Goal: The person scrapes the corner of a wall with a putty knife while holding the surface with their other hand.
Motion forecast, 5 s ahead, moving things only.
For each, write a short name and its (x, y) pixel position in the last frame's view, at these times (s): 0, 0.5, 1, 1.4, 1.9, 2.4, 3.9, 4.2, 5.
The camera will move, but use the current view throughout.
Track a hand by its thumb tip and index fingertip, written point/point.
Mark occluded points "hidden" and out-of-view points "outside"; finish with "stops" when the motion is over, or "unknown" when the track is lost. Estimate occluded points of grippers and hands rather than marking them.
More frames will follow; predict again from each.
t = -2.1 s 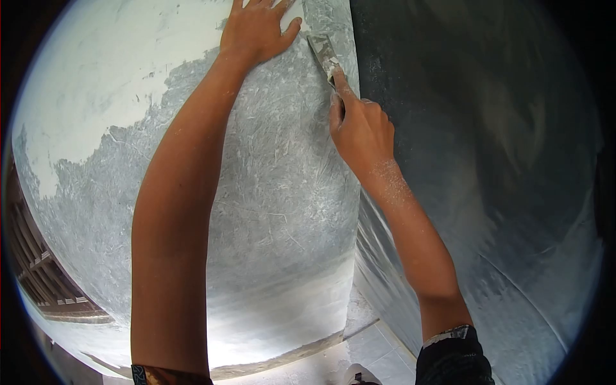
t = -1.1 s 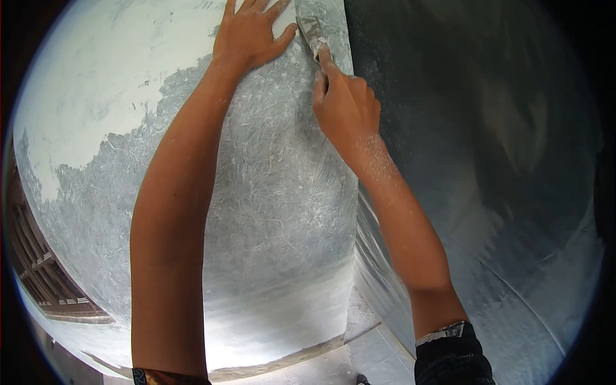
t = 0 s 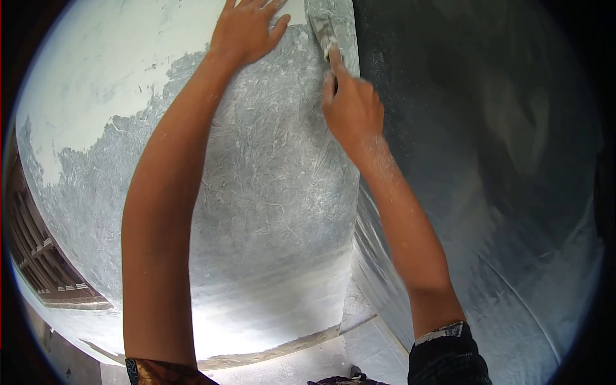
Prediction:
metal putty knife: (328, 44) (324, 66) (311, 57) (305, 57) (302, 46) (307, 60) (310, 50) (309, 47) (315, 47)
right hand: (329, 79)/(335, 51) (324, 102)/(330, 72) (312, 99)/(319, 70) (308, 102)/(314, 70) (304, 86)/(309, 54) (313, 98)/(315, 70) (314, 85)/(319, 56) (313, 85)/(319, 57) (322, 85)/(325, 57)

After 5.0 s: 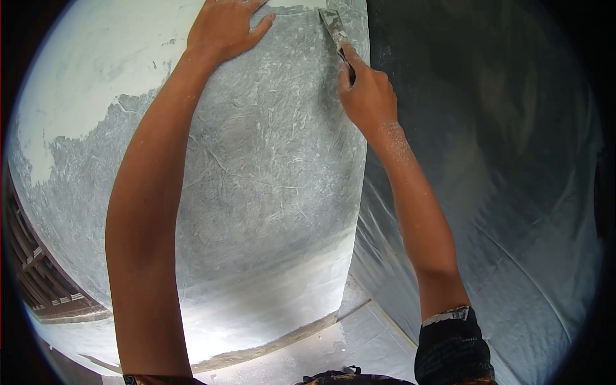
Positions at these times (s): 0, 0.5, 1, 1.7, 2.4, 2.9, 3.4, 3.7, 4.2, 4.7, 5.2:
metal putty knife: (340, 38) (342, 41) (344, 52) (344, 51) (338, 47) (337, 44) (342, 36) (345, 40) (346, 40) (334, 48) (327, 34)
right hand: (346, 72)/(347, 47) (349, 76)/(349, 52) (346, 87)/(348, 64) (347, 82)/(349, 59) (341, 80)/(344, 56) (341, 78)/(344, 55) (346, 70)/(349, 49) (349, 74)/(351, 52) (349, 73)/(352, 51) (339, 81)/(341, 56) (332, 69)/(334, 47)

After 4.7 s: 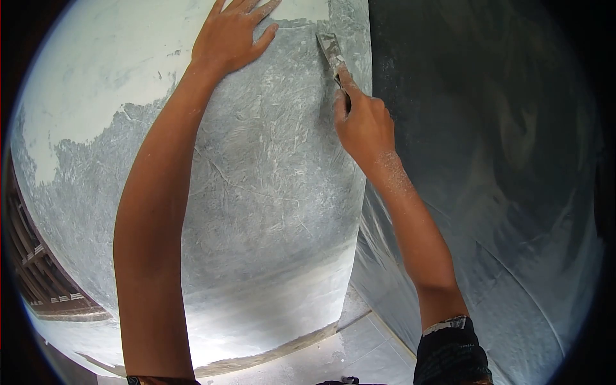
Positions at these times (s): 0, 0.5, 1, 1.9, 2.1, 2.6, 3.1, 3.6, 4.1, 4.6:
metal putty knife: (336, 62) (329, 48) (321, 50) (321, 58) (321, 46) (326, 61) (331, 49) (334, 41) (334, 59) (330, 49)
right hand: (341, 95)/(343, 70) (333, 84)/(336, 61) (325, 86)/(328, 61) (324, 92)/(328, 67) (326, 81)/(329, 54) (330, 91)/(335, 66) (333, 86)/(337, 62) (337, 75)/(341, 49) (338, 89)/(342, 64) (334, 86)/(336, 60)

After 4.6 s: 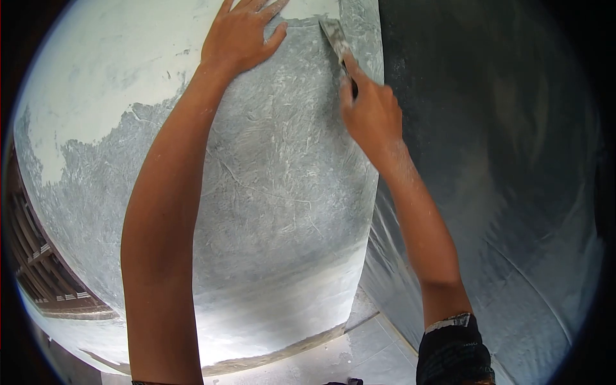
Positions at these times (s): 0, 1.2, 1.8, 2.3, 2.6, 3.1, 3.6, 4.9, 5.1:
metal putty knife: (342, 48) (341, 36) (343, 39) (341, 42) (342, 36) (341, 31) (337, 3) (337, 3) outside
right hand: (346, 86)/(348, 60) (345, 74)/(347, 48) (348, 69)/(347, 44) (345, 72)/(345, 49) (346, 66)/(346, 42) (343, 62)/(344, 41) (343, 36)/(343, 18) (342, 29)/(342, 13) (341, 22)/(340, 6)

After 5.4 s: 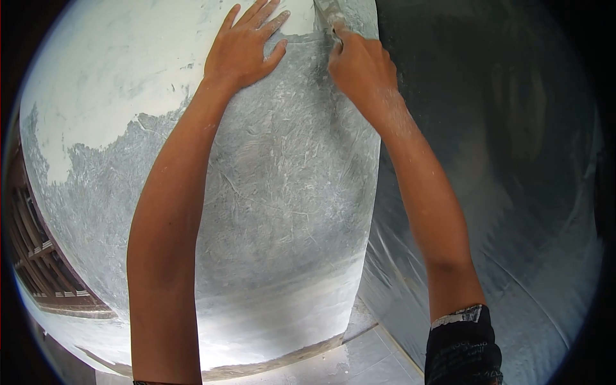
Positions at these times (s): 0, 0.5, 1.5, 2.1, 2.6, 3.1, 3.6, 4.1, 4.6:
metal putty knife: (335, 18) (334, 4) (335, 19) outside outside (336, 55) (348, 113) (337, 46) (338, 66)
right hand: (339, 48)/(338, 30) (338, 32)/(336, 16) (340, 40)/(337, 22) (338, 16)/(336, 4) (332, 11)/(338, 12) (336, 90)/(340, 64) (348, 152)/(352, 121) (340, 82)/(343, 56) (337, 95)/(339, 67)

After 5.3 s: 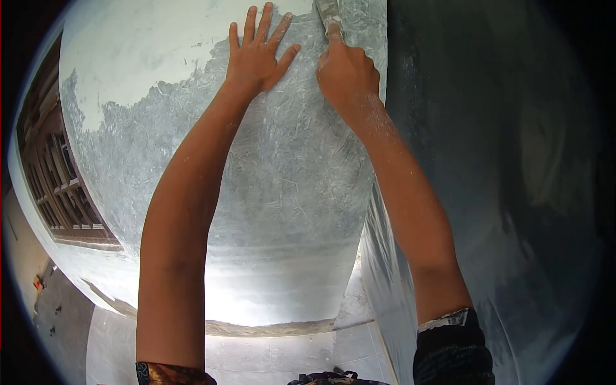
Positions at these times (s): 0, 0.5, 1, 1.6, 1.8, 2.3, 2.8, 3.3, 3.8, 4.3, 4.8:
metal putty knife: (332, 22) (333, 36) (331, 49) (338, 38) (342, 34) (343, 29) (343, 43) (343, 34) (345, 28) (349, 49) (348, 38)
right hand: (331, 60)/(338, 30) (333, 73)/(340, 39) (330, 87)/(338, 55) (336, 70)/(342, 40) (341, 72)/(344, 47) (342, 64)/(347, 37) (342, 76)/(346, 49) (342, 74)/(347, 46) (347, 64)/(349, 35) (351, 79)/(352, 52) (348, 76)/(349, 48)

